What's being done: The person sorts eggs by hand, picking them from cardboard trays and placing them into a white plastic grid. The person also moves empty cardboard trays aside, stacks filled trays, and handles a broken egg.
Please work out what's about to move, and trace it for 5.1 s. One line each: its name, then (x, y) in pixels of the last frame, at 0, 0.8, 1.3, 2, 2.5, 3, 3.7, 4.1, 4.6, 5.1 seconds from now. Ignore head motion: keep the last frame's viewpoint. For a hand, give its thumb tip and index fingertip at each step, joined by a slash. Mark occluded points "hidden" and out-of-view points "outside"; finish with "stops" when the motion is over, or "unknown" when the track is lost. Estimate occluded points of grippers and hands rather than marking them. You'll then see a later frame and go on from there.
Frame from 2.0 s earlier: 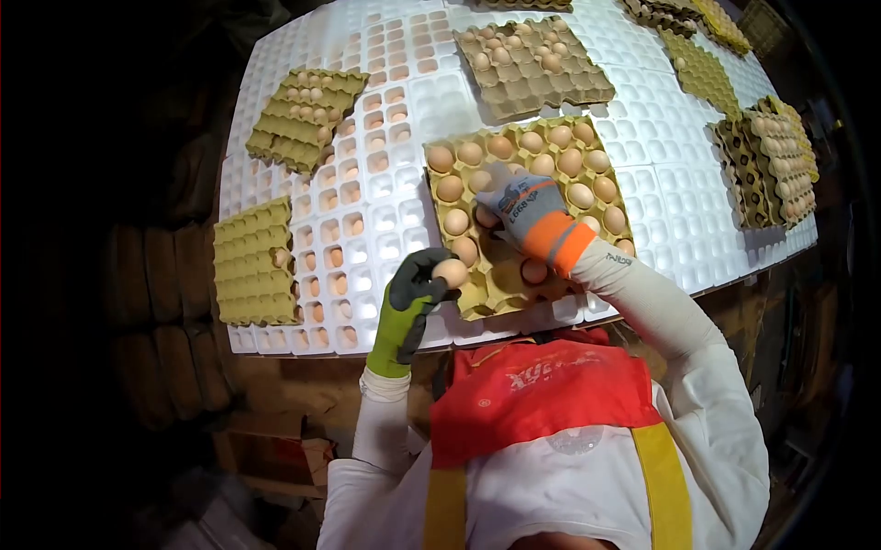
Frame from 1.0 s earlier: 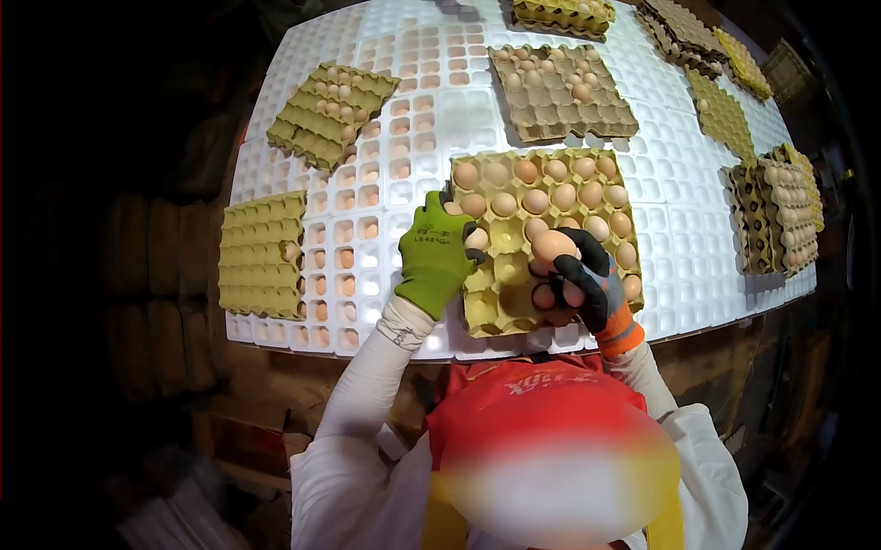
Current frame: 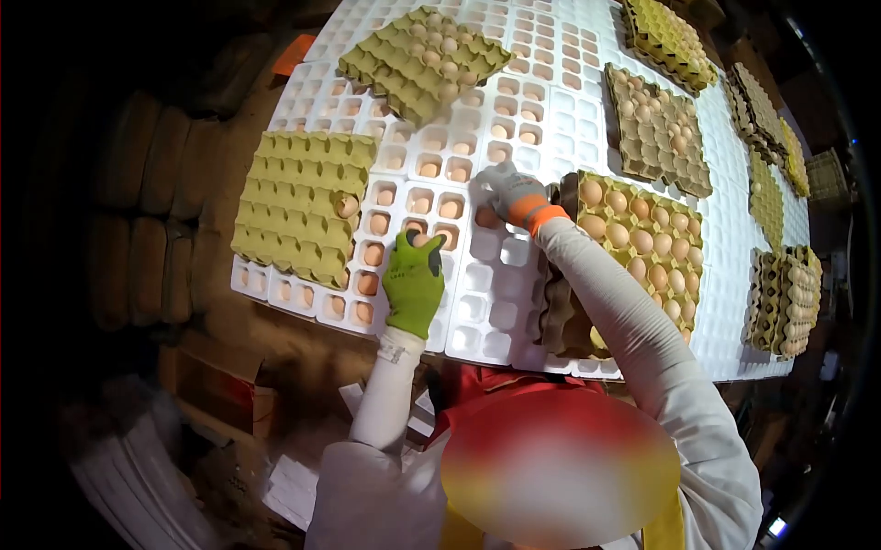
light brown egg: hidden hidden hidden hidden hidden (718, 270) (563, 284) hidden hidden hidden
left hand: (438, 254)/(442, 240) (434, 300)/(436, 286) (634, 354)/(646, 322) (643, 317)/(649, 304) (653, 285)/(646, 262) (647, 276)/(654, 257) (430, 340)/(417, 326) (469, 321)/(469, 300) (480, 339)/(487, 319) (602, 250)/(622, 211)
right hand: (492, 204)/(485, 175) (631, 229)/(632, 204) (673, 353)/(684, 333) (665, 322)/(673, 306) (661, 324)/(665, 312) (715, 281)/(708, 260) (578, 296)/(568, 262) (486, 261)/(472, 248) (488, 267)/(478, 245) (645, 245)/(649, 219)

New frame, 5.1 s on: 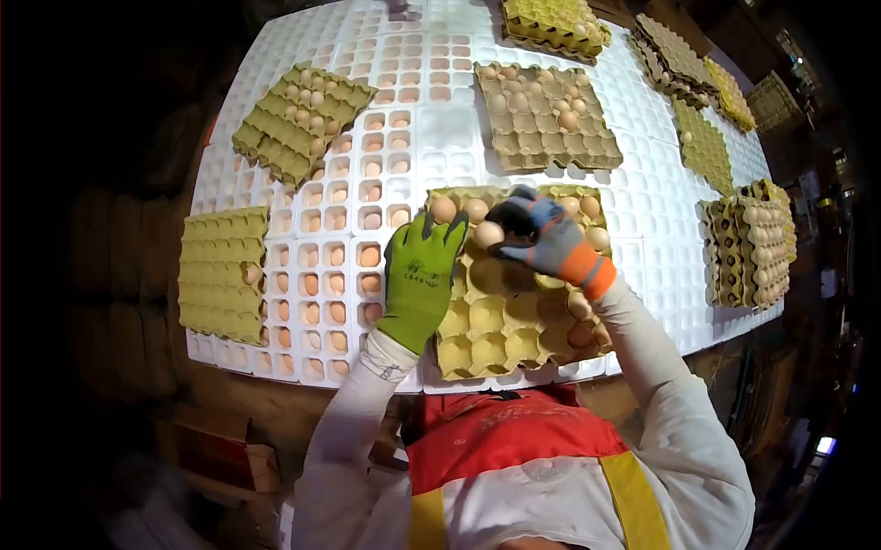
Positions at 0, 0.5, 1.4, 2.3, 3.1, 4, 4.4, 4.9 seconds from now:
pale egg: (489, 235) (523, 240) hidden hidden hidden hidden hidden hidden
light brown egg: hidden hidden hidden hidden hidden (612, 331) (661, 291) (648, 276)
left hand: (452, 267)/(458, 222) (429, 238)/(420, 201) (482, 197)/(473, 185) (397, 384)/(391, 371) (388, 204)/(386, 187) (570, 345)/(576, 317) (609, 354)/(616, 329) (635, 318)/(639, 289)
right hand: (501, 250)/(501, 220) (531, 249)/(531, 226) (534, 209)/(528, 184) (392, 303)/(377, 295) (494, 198)/(485, 166) (618, 338)/(620, 312) (652, 315)/(653, 283) (660, 288)/(656, 253)

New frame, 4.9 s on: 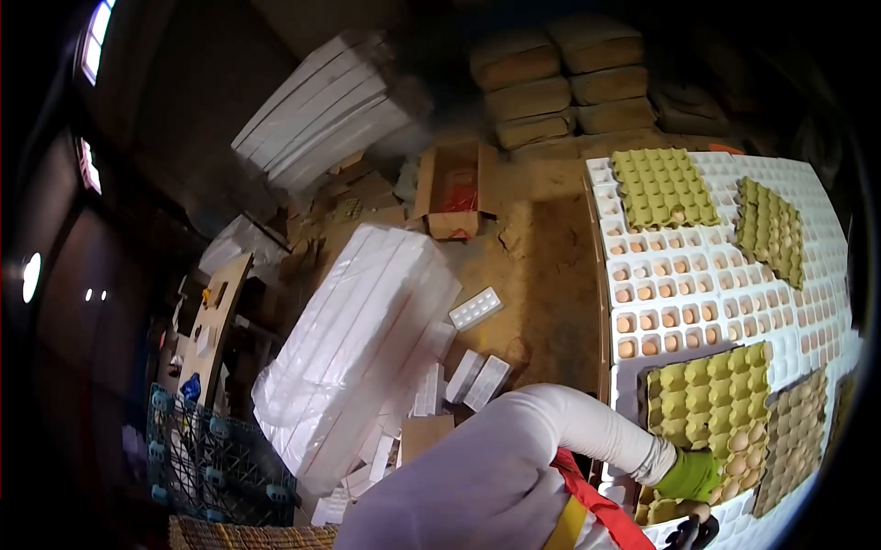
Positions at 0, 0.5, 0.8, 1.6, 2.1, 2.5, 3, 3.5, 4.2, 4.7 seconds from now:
yellow cardboard egg tray: (709, 419) (709, 419) (709, 419) (709, 419) (709, 419) (709, 419) (709, 419) (694, 483) (706, 495) (698, 516)
brown cardboard tray of eggs: (644, 399) (644, 399) (644, 399) (644, 399) (644, 399) (644, 399) (644, 399) (670, 421) (706, 455) hidden
pinkish egg: hidden hidden hidden (771, 412) (800, 379) hidden hidden hidden hidden hidden
brown egg: hidden hidden hidden (765, 497) (795, 399) hidden hidden hidden hidden hidden
left hand: (676, 498)/(701, 493) (727, 457)/(731, 463) (714, 473)/(721, 470) (764, 414)/(773, 408) (796, 382)/(804, 372) (809, 372)/(815, 368) (778, 387)/(783, 390) (701, 409)/(709, 401) (706, 432)/(713, 429) (722, 428)/(730, 425)
right hand: (691, 523)/(715, 515) (702, 506)/(725, 489) (708, 510)/(731, 498) (754, 512)/(770, 491) (801, 399)/(808, 399) (799, 388)/(812, 378) unknown

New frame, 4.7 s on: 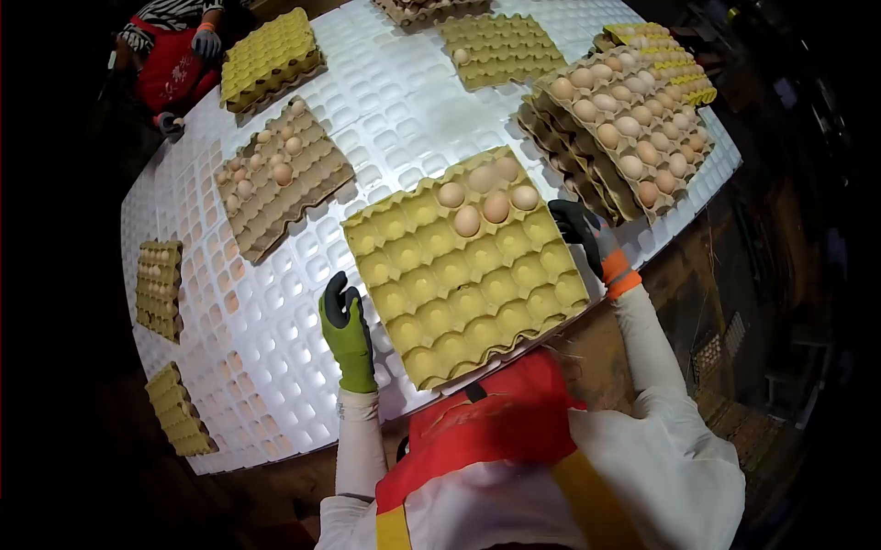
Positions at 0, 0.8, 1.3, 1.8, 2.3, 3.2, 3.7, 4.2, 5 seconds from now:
yellow cardboard egg tray: (465, 264) (465, 264) (465, 264) (465, 264) (465, 264) (465, 264) (505, 237) (619, 97) (643, 91)
light brown egg: (452, 195) (452, 195) (462, 181) hidden hidden hidden hidden hidden hidden
light brown egg: (480, 180) (480, 180) (480, 180) (352, 255) (256, 320) hidden hidden hidden hidden
brown egg: (496, 208) (503, 200) (532, 188) (562, 175) hidden hidden hidden hidden hidden
brown egg: (505, 169) (505, 169) (509, 163) (540, 145) (368, 266) hidden hidden hidden hidden
left hand: (363, 292)/(354, 276) (473, 220)/(460, 201) (464, 193)/(452, 172) (502, 166)/(497, 152) (275, 321)/(254, 318) (261, 362)/(245, 347) (341, 346)/(330, 325) (603, 91)/(557, 45) (536, 329)/(527, 308)

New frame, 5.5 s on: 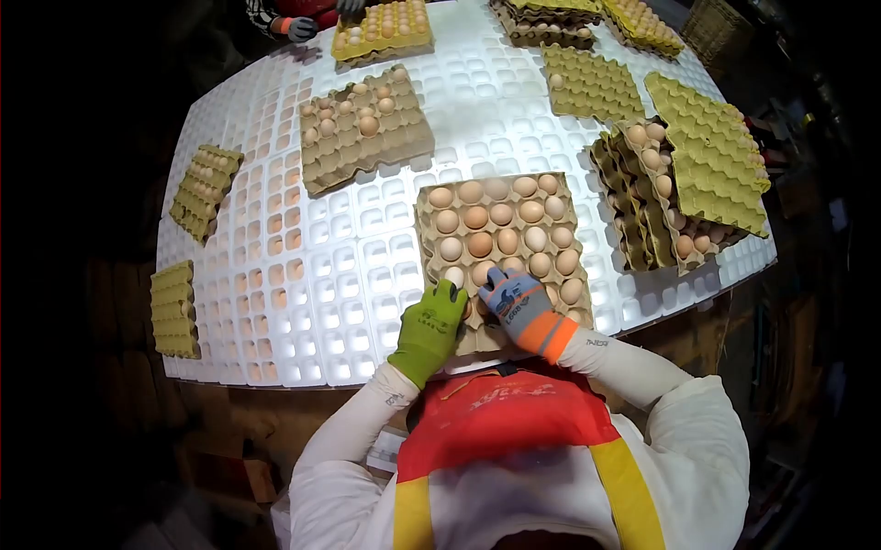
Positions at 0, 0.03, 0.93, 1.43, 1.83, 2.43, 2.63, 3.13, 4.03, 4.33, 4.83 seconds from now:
white egg: (453, 278) (453, 278) (452, 276) (381, 304) (317, 193) (246, 211) (230, 216) (200, 226) stops
brown egg: (451, 290) (450, 288) (430, 255) (395, 307) (303, 211) (272, 244) (263, 255) (242, 281) hidden hidden hidden
light brown egg: hidden hidden hidden (378, 330) hidden hidden hidden (238, 303) hidden hidden hidden
light brown egg: (483, 272) (483, 272) (489, 268) (443, 274) (386, 280) (364, 286) (328, 283) (315, 275) hidden hidden hidden
pale egg: hidden hidden (526, 268) (459, 305) (404, 308) (376, 313) (341, 309) (323, 301) hidden hidden hidden
brown egg: (496, 289) (496, 288) (513, 262) (435, 296) (383, 299) (344, 297) (332, 297) (308, 296) hidden hidden hidden
left hand: (463, 325)/(465, 297) (463, 326)/(464, 299) (452, 292)/(453, 261) (374, 305)/(396, 292) (315, 202)/(313, 192) (202, 211)/(198, 220) (191, 218)/(187, 232) (229, 280)/(242, 269) (280, 342)/(269, 324) (259, 359)/(253, 344) (371, 336)/(367, 316)
right hand: (491, 314)/(489, 292) (490, 316)/(489, 293) (499, 280)/(502, 256) (455, 275)/(423, 287) (391, 299)/(378, 291) (359, 301)/(365, 289) (329, 289)/(331, 289) (322, 271)/(306, 284) (290, 328)/(281, 312) (293, 358)/(285, 343) (536, 335)/(536, 316)

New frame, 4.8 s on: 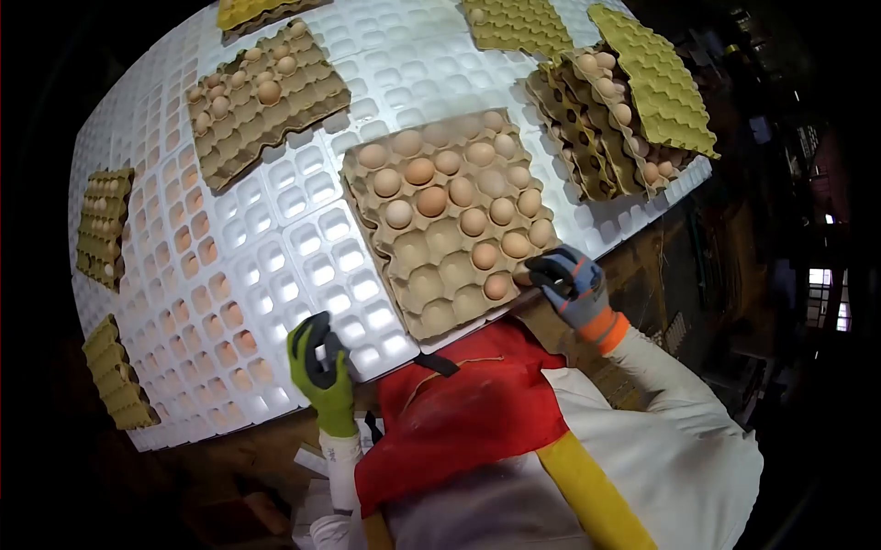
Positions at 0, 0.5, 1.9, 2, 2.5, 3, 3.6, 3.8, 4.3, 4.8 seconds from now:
pale egg: (524, 275) (587, 248) (567, 239) (565, 235) hidden hidden hidden hidden hidden hidden
pale egg: hidden (567, 256) (552, 220) (550, 216) (507, 200) hidden hidden hidden hidden hidden
brown egg: (474, 221) (474, 221) hidden hidden (380, 294) (349, 326) hidden hidden hidden hidden
dark brown egg: (431, 201) (431, 201) (431, 201) (431, 201) (431, 201) (436, 219) (304, 343) (280, 367) (263, 343) hidden
left hand: (333, 346)/(322, 323) (517, 300)/(513, 275) (479, 235)/(476, 204) (479, 231)/(478, 210) (378, 307)/(371, 282) (347, 347)/(338, 320) (254, 419)/(238, 418) (270, 411)/(251, 400) (292, 384)/(276, 375) (380, 327)/(373, 307)
right hand: (524, 294)/(520, 273) (597, 257)/(585, 238) (559, 221)/(541, 214) (551, 230)/(535, 214) (508, 219)/(486, 197) (441, 229)/(415, 216) (286, 365)/(273, 358) (280, 353)/(266, 348) (239, 315)/(230, 309) (544, 239)/(539, 216)

